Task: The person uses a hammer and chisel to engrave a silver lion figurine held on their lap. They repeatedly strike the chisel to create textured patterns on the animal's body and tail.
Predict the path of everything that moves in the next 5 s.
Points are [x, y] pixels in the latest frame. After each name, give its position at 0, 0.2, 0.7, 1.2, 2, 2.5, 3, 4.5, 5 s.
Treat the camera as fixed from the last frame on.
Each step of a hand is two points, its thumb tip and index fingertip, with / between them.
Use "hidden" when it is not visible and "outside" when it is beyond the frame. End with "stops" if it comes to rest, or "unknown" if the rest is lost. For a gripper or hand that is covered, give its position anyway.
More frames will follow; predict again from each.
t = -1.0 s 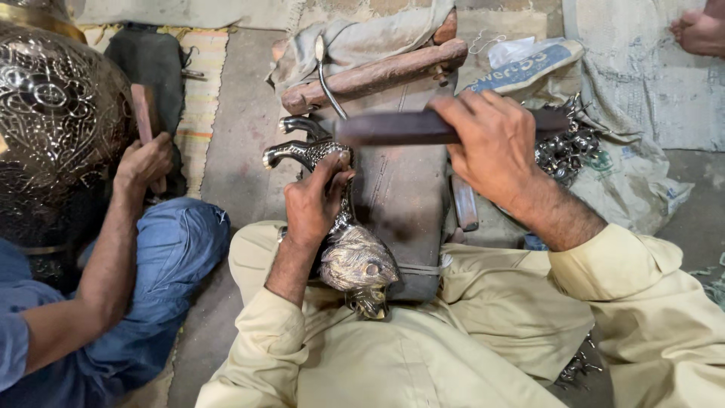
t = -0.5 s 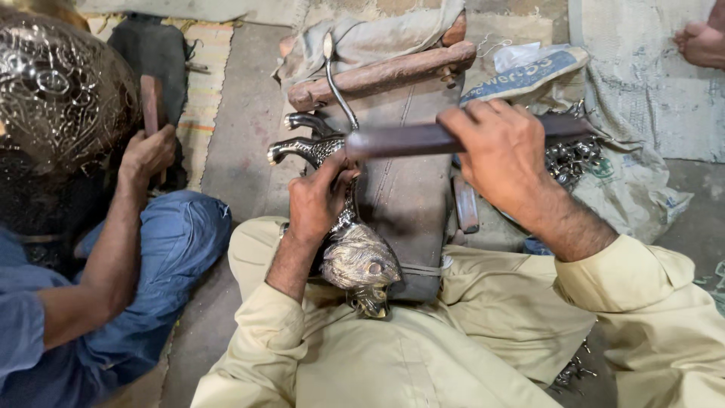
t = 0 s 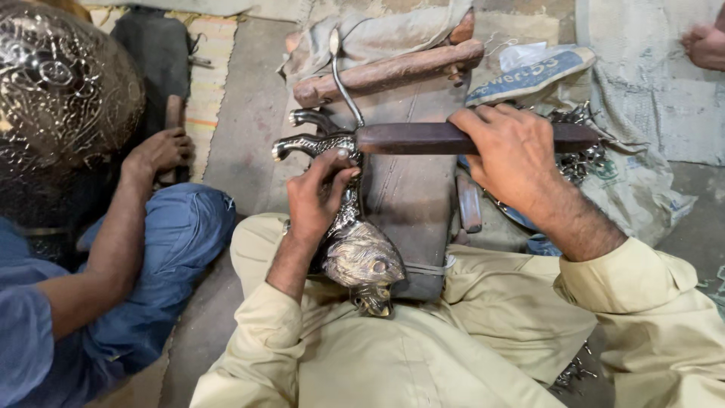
dark wooden hammer stick: [476, 138] [452, 127] [472, 127] [460, 128] [460, 125] [464, 116] [440, 108] [459, 110] [439, 109]
right hand: [469, 154]/[456, 124] [459, 139]/[451, 109] [460, 139]/[443, 108] [461, 136]/[444, 112] [461, 139]/[448, 110] [458, 128]/[440, 104] [457, 126]/[440, 100] [447, 116]/[425, 98] [448, 118]/[426, 93]

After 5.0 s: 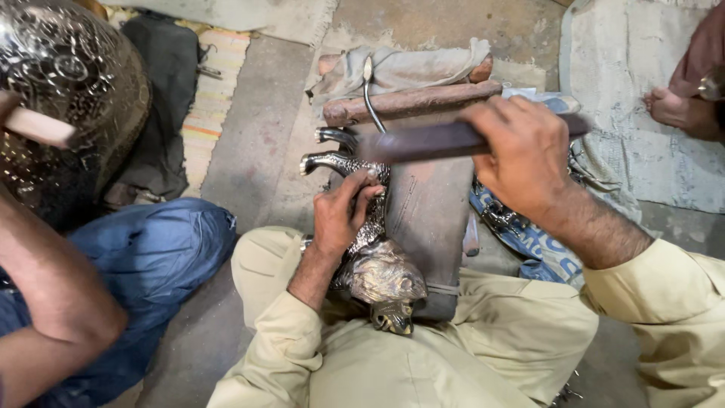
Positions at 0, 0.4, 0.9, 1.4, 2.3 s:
dark wooden hammer stick: [476, 137] [484, 153] [467, 110] [489, 122] [497, 116]
left hand: [374, 186]/[369, 169] [362, 180]/[353, 161] [369, 184]/[362, 168] stops
right hand: [482, 146]/[467, 121] [477, 169]/[469, 140] [459, 125]/[459, 105] [471, 127]/[450, 109] [466, 123]/[456, 105]

